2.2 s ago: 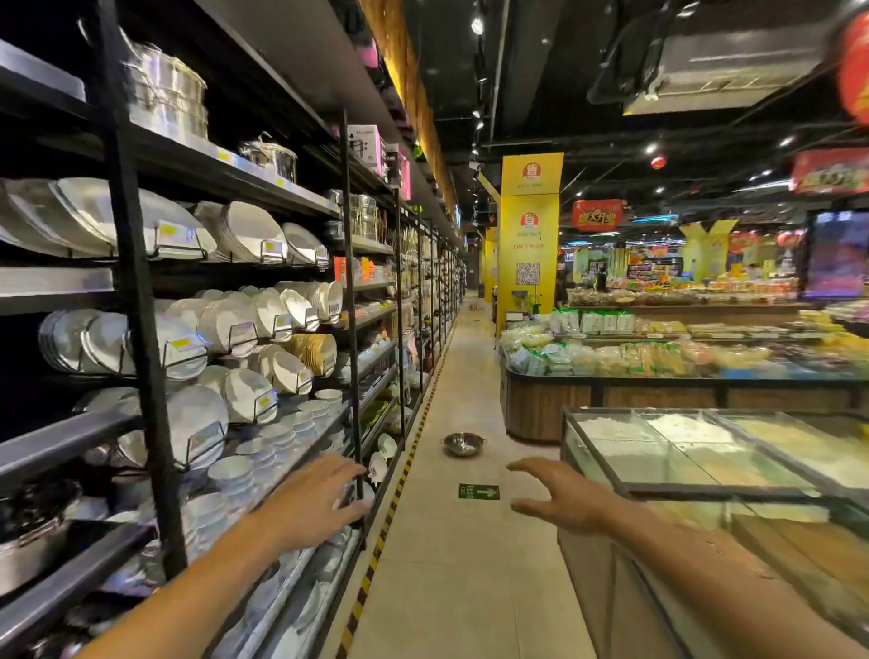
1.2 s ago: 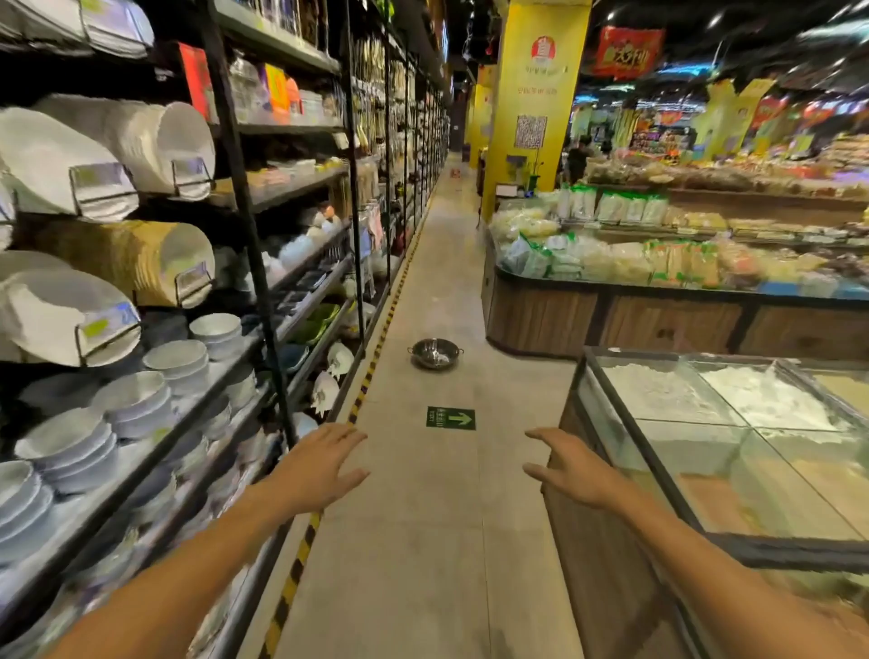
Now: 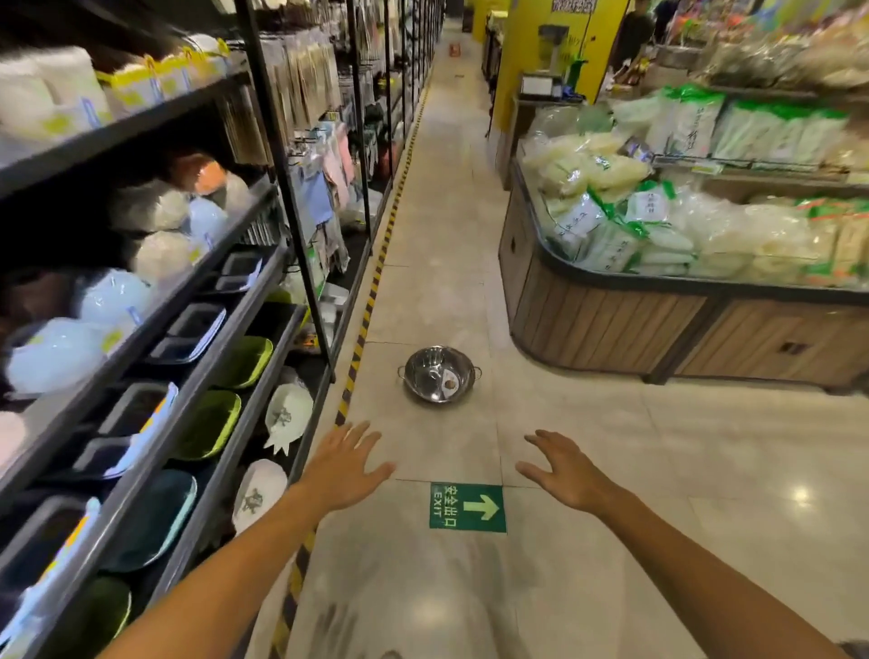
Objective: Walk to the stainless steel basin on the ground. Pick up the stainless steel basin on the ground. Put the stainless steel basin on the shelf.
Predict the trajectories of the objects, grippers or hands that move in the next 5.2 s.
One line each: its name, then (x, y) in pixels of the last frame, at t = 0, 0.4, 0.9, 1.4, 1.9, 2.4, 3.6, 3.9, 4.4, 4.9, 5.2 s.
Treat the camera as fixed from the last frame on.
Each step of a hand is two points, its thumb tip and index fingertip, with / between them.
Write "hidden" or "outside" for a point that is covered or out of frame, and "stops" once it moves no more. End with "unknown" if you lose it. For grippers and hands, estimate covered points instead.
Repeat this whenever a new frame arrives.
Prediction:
stainless steel divided basin: (439, 375) (439, 375) (439, 375) (439, 375) (439, 371) (439, 373) (437, 208) (426, 201) (384, 251) (430, 384) (507, 496)
left hand: (393, 462)/(379, 430) (407, 345)/(395, 334) (416, 280)/(402, 290) (411, 339)/(402, 335) (415, 375)/(397, 369) (417, 370)/(400, 364) (396, 199)/(380, 184) (389, 196)/(367, 179) (380, 262)/(340, 260) (488, 411)/(467, 447) (610, 537)/(646, 600)
right hand: (516, 462)/(527, 437) (505, 352)/(517, 344) (490, 291)/(497, 290) (477, 337)/(482, 335) (464, 373)/(477, 366) (468, 371)/(478, 363) (480, 193)/(491, 179) (466, 182)/(470, 169) (408, 217)/(391, 202) (410, 319)/(367, 306) (450, 421)/(395, 420)

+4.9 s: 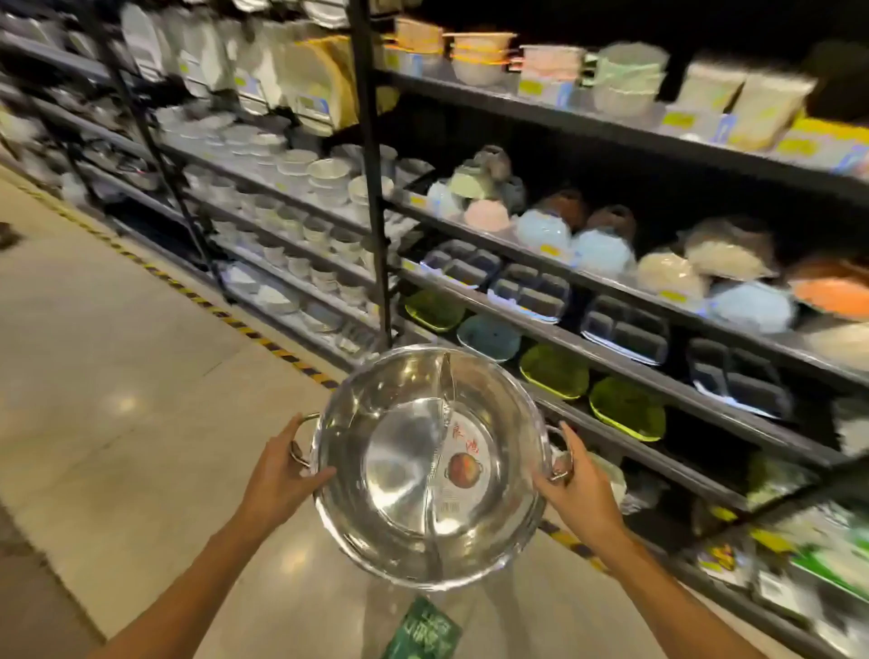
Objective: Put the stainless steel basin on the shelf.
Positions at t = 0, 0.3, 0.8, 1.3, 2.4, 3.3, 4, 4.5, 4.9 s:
stainless steel divided basin: (430, 465) (259, 444) (90, 363) outside outside (12, 173) (105, 247) (138, 233) (145, 233)
left hand: (342, 475)/(318, 415) (157, 478)/(109, 428) outside outside outside outside (71, 252)/(60, 244) (107, 232)/(97, 222) (115, 234)/(105, 222)
right hand: (527, 473)/(558, 422) (352, 419)/(377, 367) (181, 334)/(191, 293) (40, 265)/(49, 239) outside (54, 170)/(73, 162) (139, 243)/(150, 237) (163, 229)/(181, 223) (174, 230)/(186, 222)

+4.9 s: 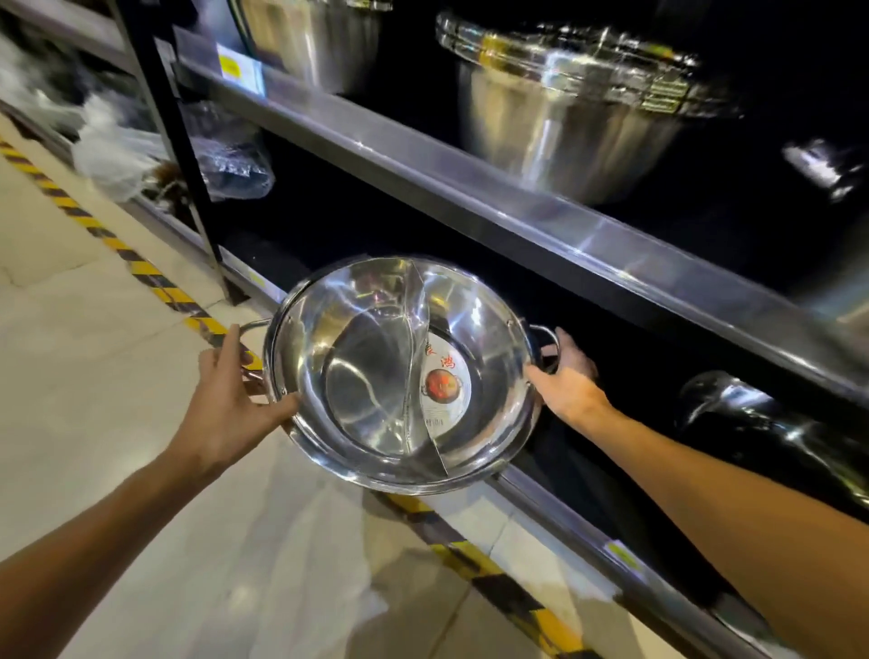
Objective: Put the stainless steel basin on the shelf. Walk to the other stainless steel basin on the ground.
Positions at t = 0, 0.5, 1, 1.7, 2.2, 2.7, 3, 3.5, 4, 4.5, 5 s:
stainless steel divided basin: (405, 372) (440, 357) (480, 349) (497, 354) (496, 347) stops
left hand: (301, 397)/(255, 329) (338, 365)/(295, 315) (396, 363)/(349, 303) (417, 353)/(383, 312) (427, 416)/(428, 366) (435, 420)/(448, 375) (435, 425)/(447, 374) outside unknown
right hand: (522, 367)/(555, 330) (523, 411)/(576, 361) (541, 426)/(554, 402) (546, 419)/(597, 391) (534, 456)/(559, 407) (514, 464)/(525, 407) (512, 458)/(521, 404) (247, 473)/(261, 389) unknown

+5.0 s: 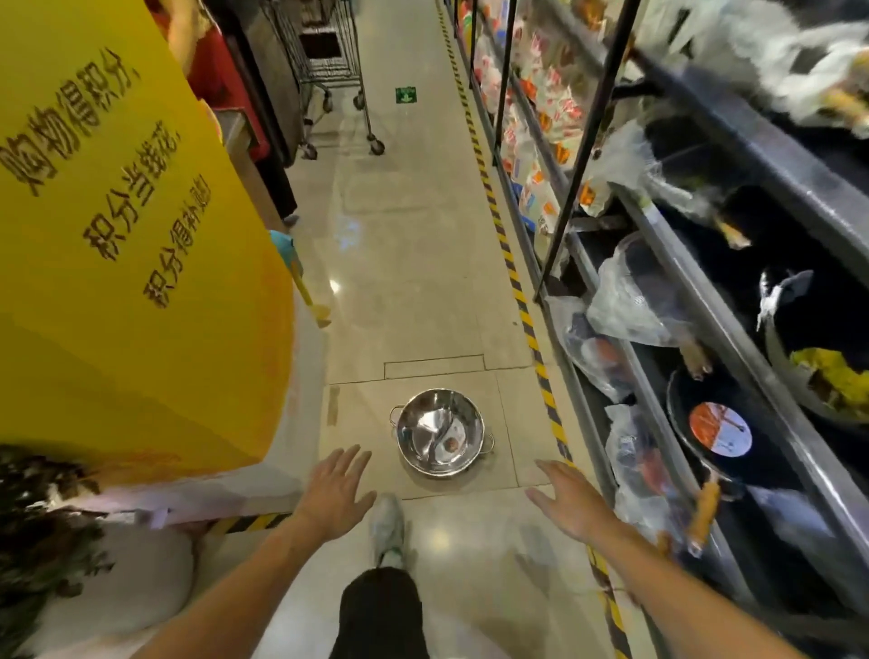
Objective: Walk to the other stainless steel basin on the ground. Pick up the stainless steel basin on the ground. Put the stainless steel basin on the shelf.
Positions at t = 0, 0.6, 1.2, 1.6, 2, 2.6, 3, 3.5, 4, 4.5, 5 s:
stainless steel divided basin: (440, 433) (440, 433) (441, 425) (440, 380) (437, 333) (493, 606) outside outside outside outside outside
left hand: (376, 488)/(366, 448) (387, 411)/(382, 397) (404, 428)/(392, 415) (395, 380)/(382, 365) (375, 319)/(363, 292) (419, 515)/(422, 446) outside outside outside outside outside/(630, 644)
right hand: (528, 488)/(539, 460) (474, 423)/(482, 415) (477, 446)/(492, 436) (486, 392)/(505, 384) (499, 369)/(525, 360) outside outside outside outside outside outside

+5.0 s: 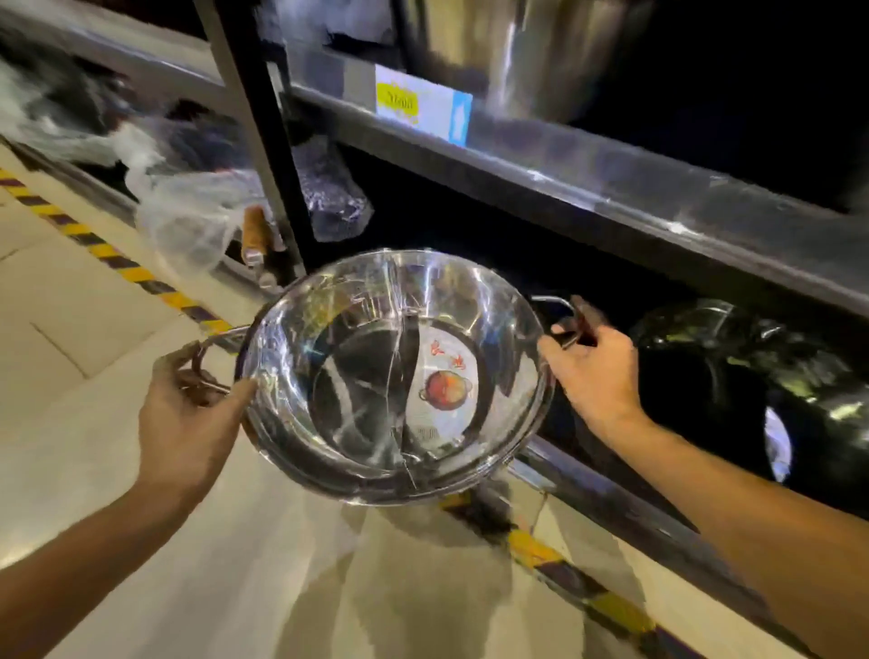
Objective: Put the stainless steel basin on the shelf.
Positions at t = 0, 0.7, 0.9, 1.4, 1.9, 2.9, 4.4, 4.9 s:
stainless steel divided basin: (395, 375) (440, 331) (451, 342) (476, 302) (477, 307) (469, 275) stops
left hand: (253, 378)/(204, 346) (319, 357)/(291, 339) (335, 364)/(313, 330) (368, 327)/(316, 282) (381, 307)/(345, 282) (402, 359)/(404, 307) (578, 451)/(588, 394) (618, 502)/(654, 443)
right hand: (542, 337)/(564, 318) (527, 376)/(583, 307) (529, 404)/(574, 326) (541, 364)/(598, 308) (533, 345)/(582, 313) (502, 394)/(522, 334) (695, 475)/(707, 412) (829, 571)/(849, 514)

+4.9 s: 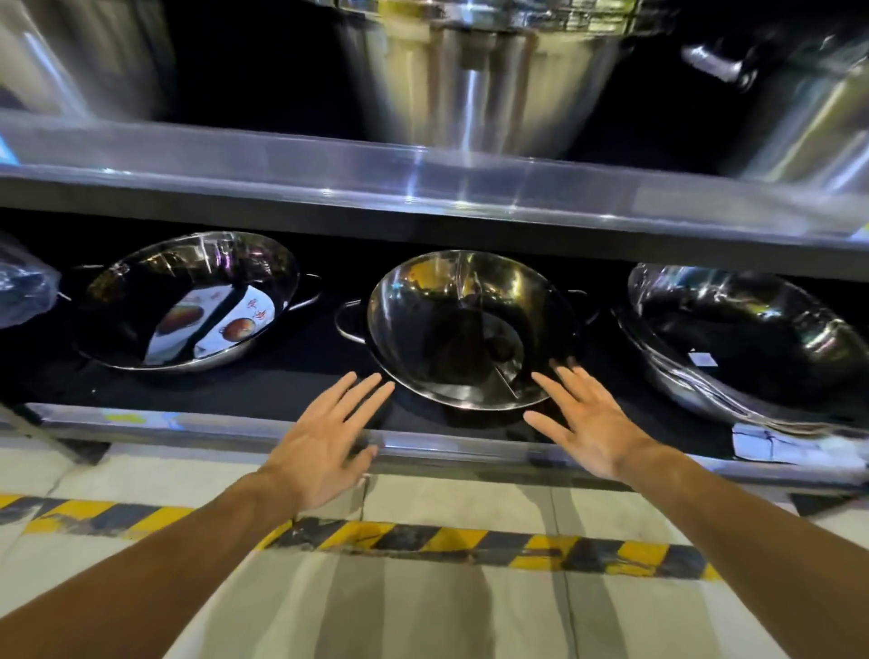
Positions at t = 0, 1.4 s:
left hand: (380, 443)/(387, 379) (303, 376)/(272, 327)
right hand: (532, 413)/(539, 367) (496, 408)/(503, 355)

